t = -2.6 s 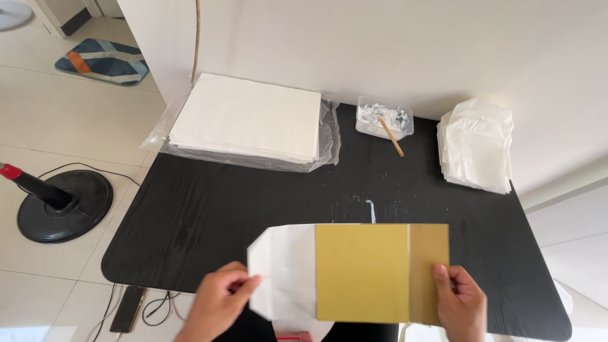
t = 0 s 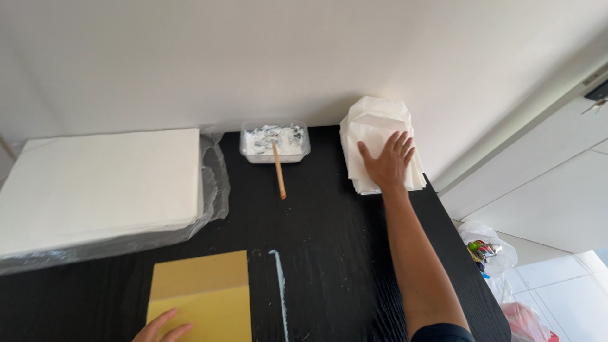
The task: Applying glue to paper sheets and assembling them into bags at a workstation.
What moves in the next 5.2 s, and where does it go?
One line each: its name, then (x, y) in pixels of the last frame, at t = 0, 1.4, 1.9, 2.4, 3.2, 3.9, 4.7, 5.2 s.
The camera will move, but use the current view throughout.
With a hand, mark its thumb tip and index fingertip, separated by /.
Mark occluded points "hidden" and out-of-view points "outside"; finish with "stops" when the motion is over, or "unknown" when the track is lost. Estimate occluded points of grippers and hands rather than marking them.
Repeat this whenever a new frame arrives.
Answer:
yellow cardboard template: (199, 309) outside (195, 313) (196, 311) (201, 303) (201, 307) (195, 309) (201, 302)
white paper sheet: (103, 185) (103, 185) (103, 185) (103, 185) (97, 177) (92, 180) (90, 181) (66, 182)
left hand: outside/(186, 319) outside/(165, 337) (192, 311)/(173, 270) (133, 216)/(132, 201) (122, 216)/(119, 214) (107, 206)/(86, 220) (98, 212)/(80, 219) (63, 232)/(70, 237)
right hand: (359, 143)/(400, 132) outside outside outside outside outside outside outside

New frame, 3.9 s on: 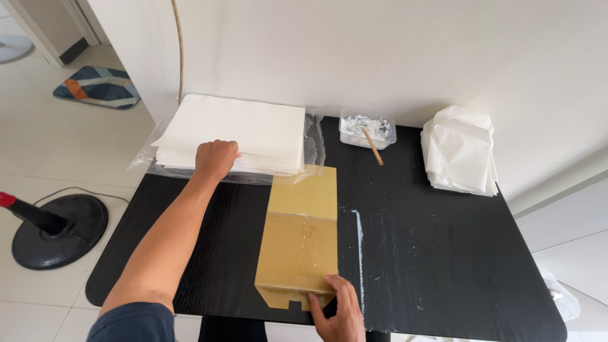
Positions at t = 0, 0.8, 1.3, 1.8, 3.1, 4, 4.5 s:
white paper sheet: (233, 131) (234, 130) (227, 126) (191, 257) (242, 277) (252, 260) (255, 258)
left hand: (235, 153)/(226, 158) (232, 155)/(225, 155) (218, 159)/(218, 165) (177, 319)/(170, 327) (245, 283)/(240, 254) (255, 274)/(248, 240) (255, 271)/(251, 239)
right hand: (312, 296)/(325, 279) (314, 290)/(325, 282) (316, 292)/(321, 283) (322, 290)/(325, 288) (306, 280)/(316, 283) (317, 280)/(322, 283) (321, 280)/(326, 282)

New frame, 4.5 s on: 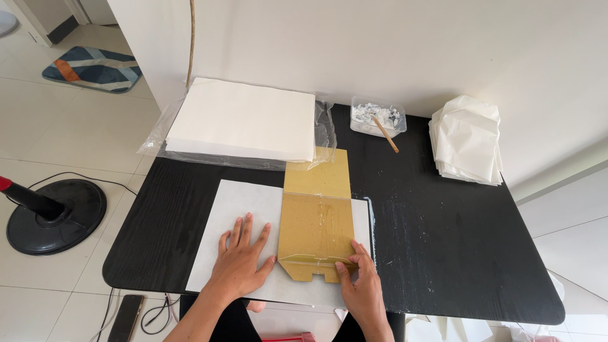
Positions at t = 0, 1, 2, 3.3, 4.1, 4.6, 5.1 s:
yellow cardboard template: (316, 214) (314, 209) (314, 208) (312, 208) (313, 208) (332, 204) (324, 179)
white paper sheet: (274, 243) (273, 241) (274, 242) (272, 240) (270, 242) (301, 235) (306, 243)
left hand: (274, 255)/(268, 225) (279, 262)/(270, 223) (259, 296)/(238, 241) (258, 305)/(220, 237) (220, 255)/(177, 231) (268, 197)/(263, 193) (293, 210)/(273, 194)
right hand: (339, 264)/(344, 266) (334, 259)/(340, 262) (319, 277)/(335, 260) (328, 277)/(330, 259) (327, 276)/(332, 266) (329, 275)/(331, 262) (334, 276)/(331, 262)

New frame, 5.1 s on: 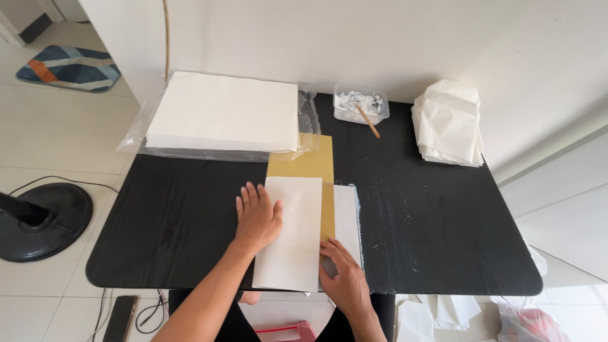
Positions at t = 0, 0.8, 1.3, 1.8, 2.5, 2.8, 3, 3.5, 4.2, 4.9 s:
left hand: (279, 201)/(259, 186) (296, 210)/(275, 186) (296, 210)/(274, 186) (298, 213)/(279, 187) (304, 231)/(291, 197) (292, 268)/(281, 228) (286, 300)/(278, 253) (303, 230)/(300, 197) (308, 232)/(303, 197) (310, 238)/(305, 198)
right hand: (321, 264)/(318, 250) (327, 256)/(325, 244) (330, 249)/(329, 233) (318, 254)/(334, 229) (314, 248)/(324, 219) (320, 244)/(331, 221) (323, 244)/(331, 220) (324, 247)/(333, 222) (351, 280)/(359, 293) (357, 285)/(362, 280)

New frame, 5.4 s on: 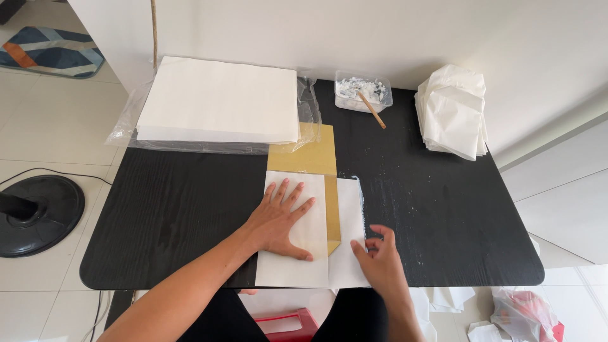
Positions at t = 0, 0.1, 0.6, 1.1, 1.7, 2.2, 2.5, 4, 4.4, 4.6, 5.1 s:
left hand: (312, 261)/(315, 199) (311, 262)/(315, 199) (315, 251)/(316, 205) (318, 228)/(315, 201) (329, 218)/(324, 188) (296, 222)/(283, 183) (297, 224)/(285, 185) (279, 269)/(287, 239) (323, 247)/(320, 194) (324, 256)/(322, 199) (325, 254)/(323, 197)
right hand: (355, 242)/(372, 230) (352, 228)/(366, 220) (337, 209)/(334, 225) (323, 210)/(325, 226) (335, 221)/(344, 217) (338, 224)/(357, 200) (329, 245)/(335, 224) (318, 252)/(323, 228) (327, 246)/(333, 221) (341, 201)/(346, 175) (344, 197)/(362, 177)

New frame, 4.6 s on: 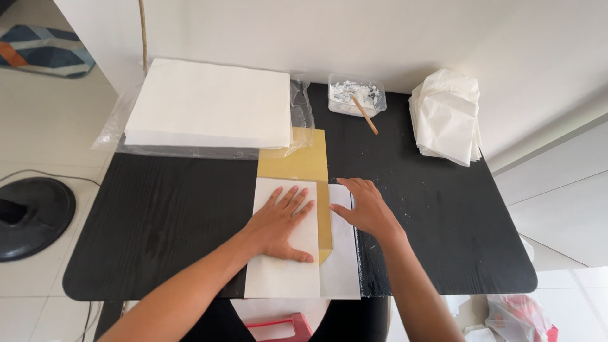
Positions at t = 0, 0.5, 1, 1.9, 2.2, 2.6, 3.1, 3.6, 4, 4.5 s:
left hand: (316, 264)/(314, 205) (316, 262)/(315, 203) (322, 250)/(319, 202) (321, 240)/(315, 192) (320, 235)/(321, 194) (320, 230)/(321, 196) (320, 228)/(318, 200) (323, 257)/(317, 199) (322, 258)/(313, 196) (318, 258)/(314, 192)
right hand: (333, 207)/(339, 180) (337, 203)/(355, 183) (319, 206)/(328, 184) (328, 248)/(331, 223) (322, 269)/(327, 237) (322, 277)/(325, 249) (334, 251)/(326, 233) (330, 219)/(325, 204) (326, 215)/(326, 197) (334, 306)/(333, 254)

